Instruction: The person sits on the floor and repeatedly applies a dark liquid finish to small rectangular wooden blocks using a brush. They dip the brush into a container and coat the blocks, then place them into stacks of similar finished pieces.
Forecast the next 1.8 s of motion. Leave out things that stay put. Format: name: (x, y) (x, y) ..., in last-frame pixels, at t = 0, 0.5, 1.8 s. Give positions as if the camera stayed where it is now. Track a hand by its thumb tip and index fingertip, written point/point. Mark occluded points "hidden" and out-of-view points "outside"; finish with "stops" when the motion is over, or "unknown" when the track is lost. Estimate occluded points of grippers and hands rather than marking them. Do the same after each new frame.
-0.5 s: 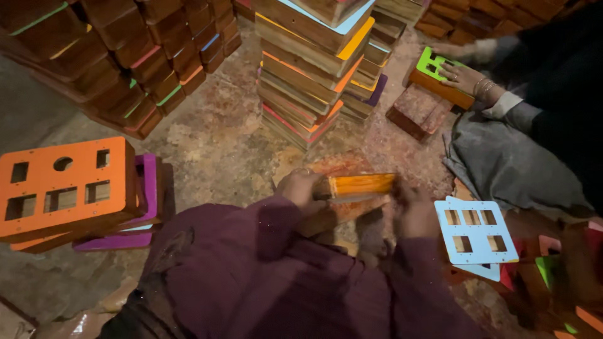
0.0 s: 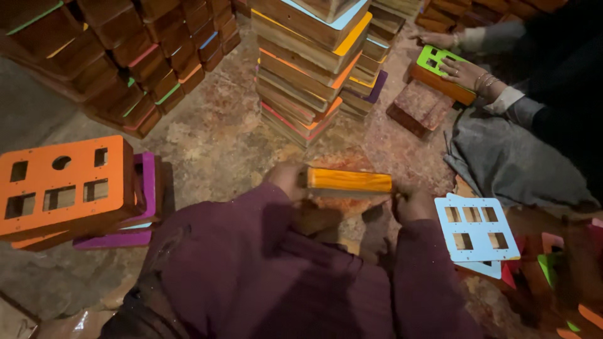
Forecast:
orange-stained wooden block: (349, 183) (330, 176) (343, 168)
small dark finish applicator: (397, 200) (391, 187) outside
left hand: (312, 196)/(311, 172) (296, 189)/(293, 157) (336, 166)/(349, 107)
right hand: (399, 194)/(393, 182) (398, 188)/(390, 170) outside

